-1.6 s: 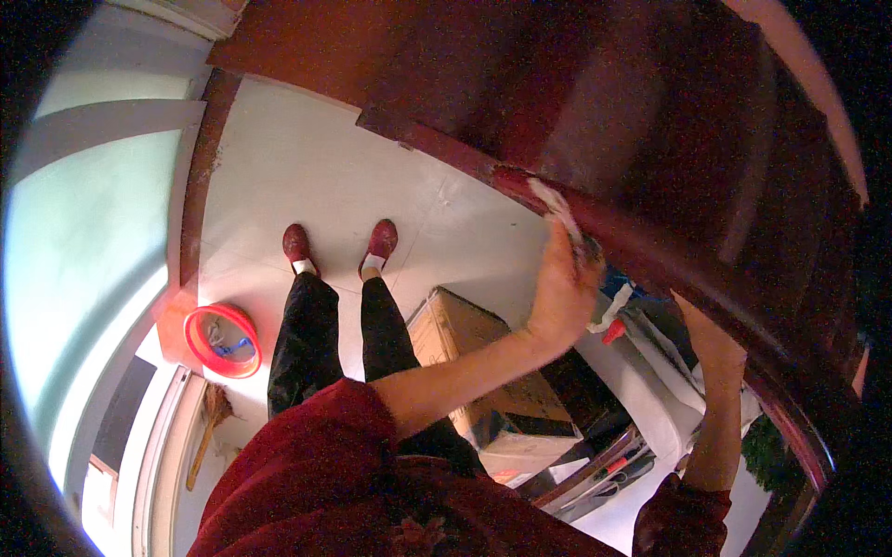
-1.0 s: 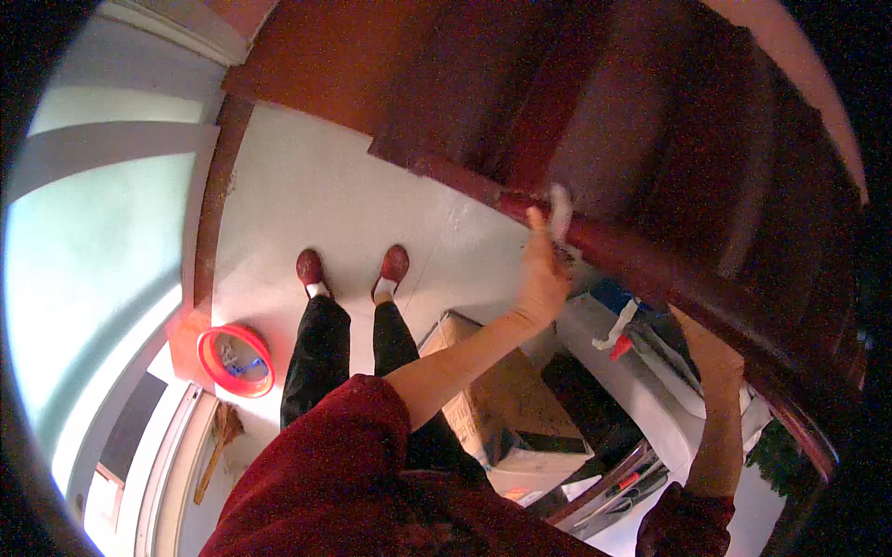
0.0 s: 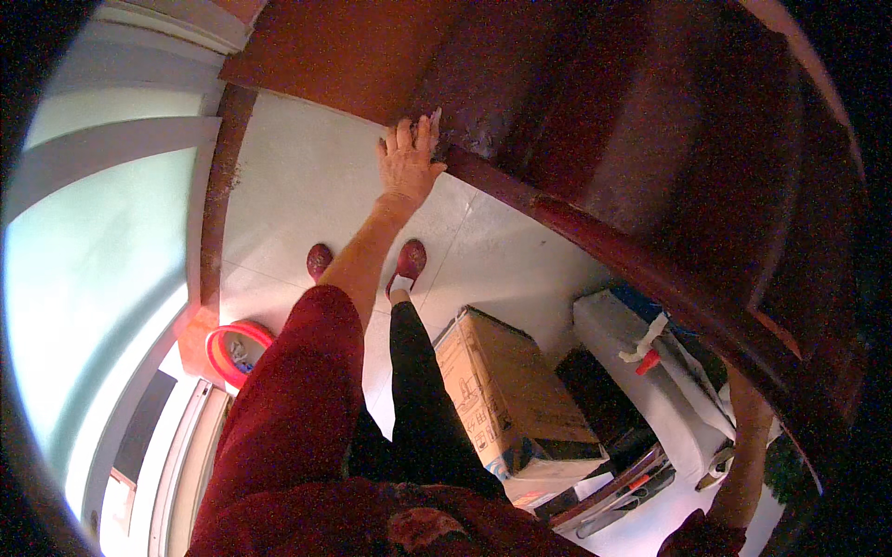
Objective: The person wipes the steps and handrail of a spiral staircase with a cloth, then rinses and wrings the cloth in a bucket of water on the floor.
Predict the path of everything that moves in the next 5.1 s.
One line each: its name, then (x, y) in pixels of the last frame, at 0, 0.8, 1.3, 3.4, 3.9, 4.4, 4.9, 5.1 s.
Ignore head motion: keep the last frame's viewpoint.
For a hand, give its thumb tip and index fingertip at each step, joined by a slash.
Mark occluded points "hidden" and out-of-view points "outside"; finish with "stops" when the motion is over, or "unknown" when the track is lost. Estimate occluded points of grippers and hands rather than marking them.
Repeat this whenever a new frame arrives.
dirty pinkish-white rag: (425, 135) (430, 141) (442, 65) (457, 36) (450, 52) (452, 110) (619, 141) (632, 157)
left hand: (435, 157)/(435, 120) (425, 162)/(444, 144) (435, 79)/(444, 67) (443, 43)/(455, 37) (438, 61)/(448, 52) (439, 115)/(457, 111) (596, 152)/(616, 145) (622, 147)/(636, 151)
right hand: (733, 342)/(755, 329) (740, 373)/(762, 365) (734, 372)/(756, 363) (726, 391)/(746, 394) (735, 375)/(756, 380) (748, 366)/(772, 369) (750, 389)/(774, 374) (739, 357)/(761, 349)

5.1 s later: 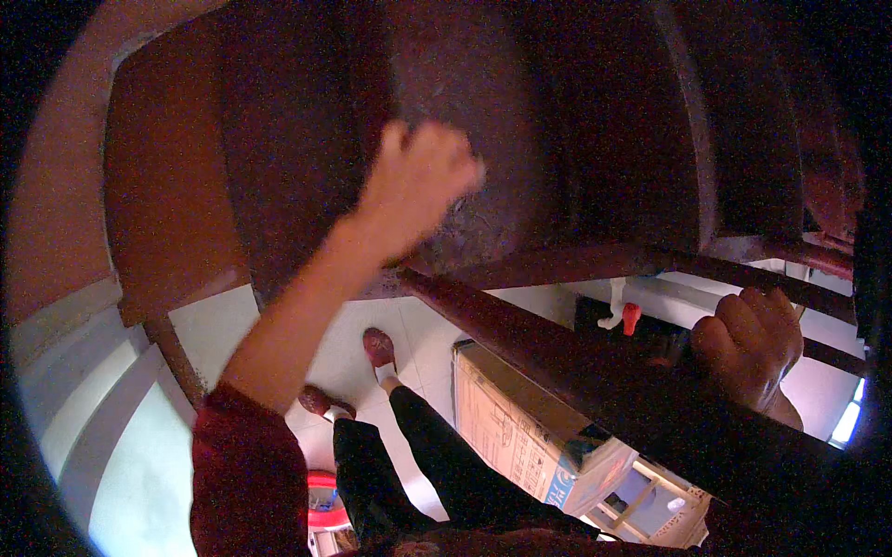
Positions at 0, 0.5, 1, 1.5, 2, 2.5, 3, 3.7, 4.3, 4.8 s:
dirty pinkish-white rag: (466, 174) (481, 212) hidden hidden hidden (496, 51) (461, 121) (236, 391) (325, 495) (375, 533)
left hand: (447, 175)/(465, 163) (474, 221)/(485, 213) (517, 221)/(524, 213) (501, 121)/(509, 113) (472, 47)/(475, 42) (477, 59)/(495, 57) (441, 133)/(451, 130) (207, 391)/(230, 360) (325, 497)/(317, 488) (372, 534)/(367, 533)
right hand: (695, 357)/(719, 346) (697, 362)/(718, 357) (662, 350)/(707, 362) (681, 345)/(725, 365) (702, 370)/(722, 362) (677, 335)/(712, 355) (697, 316)/(714, 314) (718, 229)/(734, 203) (688, 183)/(716, 185) (676, 165)/(705, 154)

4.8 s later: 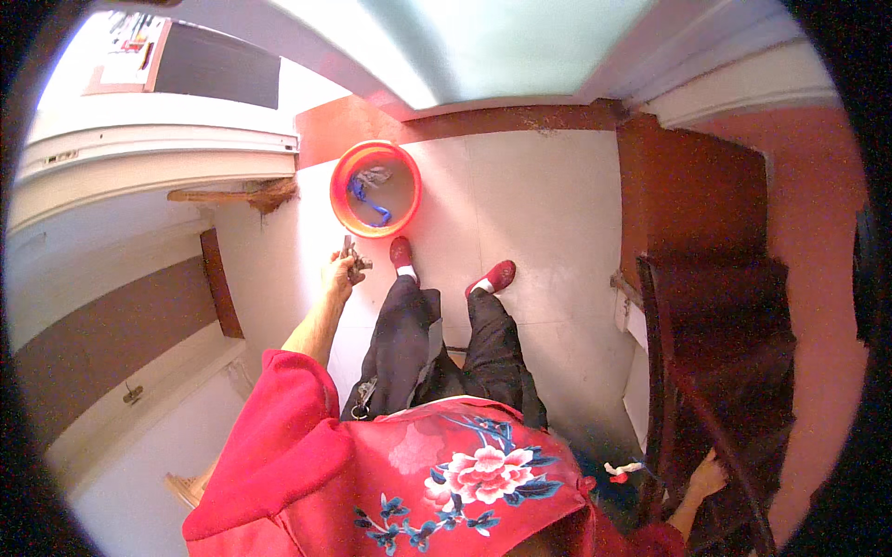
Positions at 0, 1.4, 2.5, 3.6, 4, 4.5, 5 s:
dirty pinkish-white rag: (353, 259) (279, 227) (289, 242) (387, 188) (387, 189) (372, 198) (348, 221)
left hand: (353, 256)/(349, 249) (277, 227)/(275, 221) (284, 234)/(292, 226) (369, 165)/(370, 162) (384, 204)/(392, 205) (357, 208)/(368, 195) (326, 249)/(324, 241)
right hand: (713, 452)/(716, 467) (535, 299)/(549, 289) (307, 270)/(312, 271) (345, 242)/(365, 248) (342, 234)/(352, 233) (357, 236)/(360, 236) (360, 227)/(351, 221)

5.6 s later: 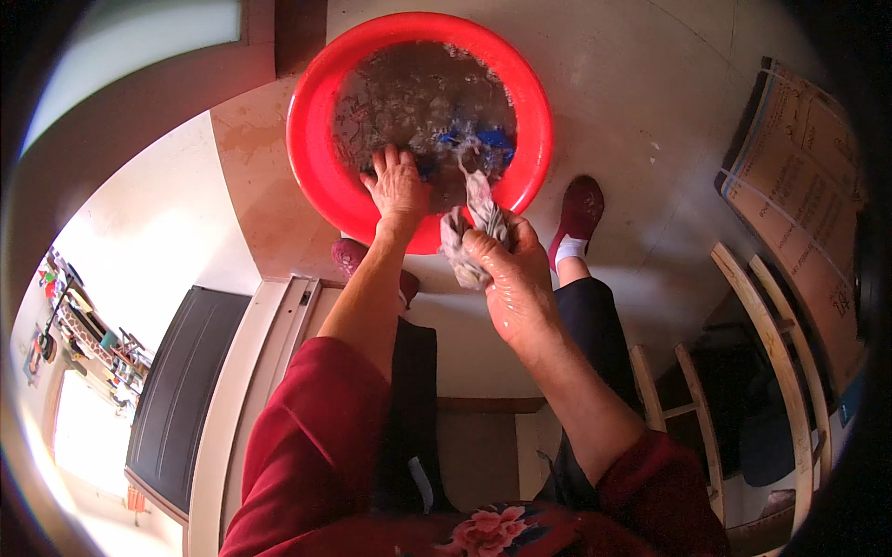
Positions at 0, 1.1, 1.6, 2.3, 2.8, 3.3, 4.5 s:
dirty pinkish-white rag: (474, 234) (471, 214) (474, 222) (454, 239) (408, 229) (420, 158) (434, 248)
blue-grey cloth: hidden (378, 153) (404, 156) (419, 180) (384, 182) (400, 157) (436, 204)
left hand: (419, 171)/(407, 153) (369, 210)/(349, 192) (405, 161)/(405, 145) (439, 257)/(418, 196) (381, 229)/(345, 200) (402, 168)/(402, 148) (404, 188)/(370, 163)
right hand: (472, 227)/(482, 209) (476, 217)/(482, 194) (499, 234)/(500, 206) (485, 209)/(472, 179) (505, 195)/(487, 183) (509, 204)/(499, 203) (464, 216)/(441, 207)

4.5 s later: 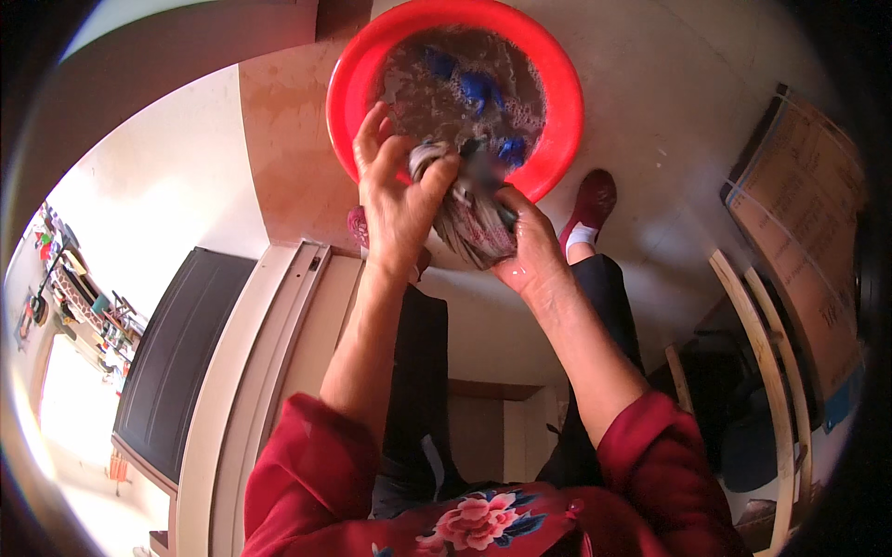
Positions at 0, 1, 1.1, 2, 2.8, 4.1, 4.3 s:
dirty pinkish-white rag: (467, 216) (503, 209) (518, 206) (494, 217) (484, 185) (457, 142) (448, 149)
blue-grey cloth: (474, 174) (490, 149) (508, 167) (489, 175) (546, 124) (442, 127) (450, 145)
left hand: (445, 155)/(414, 128) (506, 147)/(498, 132) (517, 191)/(511, 151) (470, 167)/(486, 165) (391, 177)/(371, 159) (428, 161)/(424, 115) (426, 159)/(437, 126)
right hand: (497, 189)/(475, 179) (517, 158)/(498, 155) (525, 163)/(508, 160) (519, 153)/(506, 169) (557, 151)/(569, 151) (533, 184)/(554, 143) (547, 187)/(557, 152)

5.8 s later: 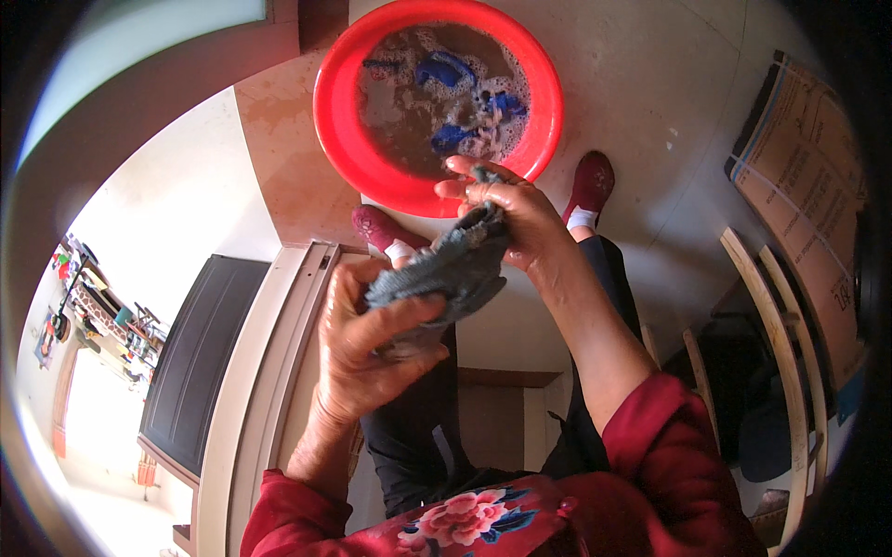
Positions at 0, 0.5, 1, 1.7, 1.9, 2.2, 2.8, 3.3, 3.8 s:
dirty pinkish-white rag: (435, 299) (451, 232) (445, 199) (464, 229) (460, 217) (464, 217) (472, 218) (481, 226) (474, 217)
blue-grey cloth: (443, 267) (444, 205) (465, 185) (462, 189) (468, 199) (477, 197) (439, 184) (460, 201) (476, 202)
left hand: (434, 355)/(433, 305) (414, 222)/(434, 173) (359, 134)/(429, 104) (474, 141)/(477, 142) (475, 145)/(476, 143) (468, 141)/(455, 146) (361, 118)/(453, 78) (459, 154)/(467, 132) (482, 156)/(476, 107)
right hand: (474, 180)/(453, 167) (434, 258)/(425, 240) (470, 209)/(425, 218) (447, 217)/(442, 219) (429, 231)/(439, 222) (451, 221)/(470, 170) (473, 187)/(414, 212) (500, 214)/(466, 252) (428, 228)/(442, 225)

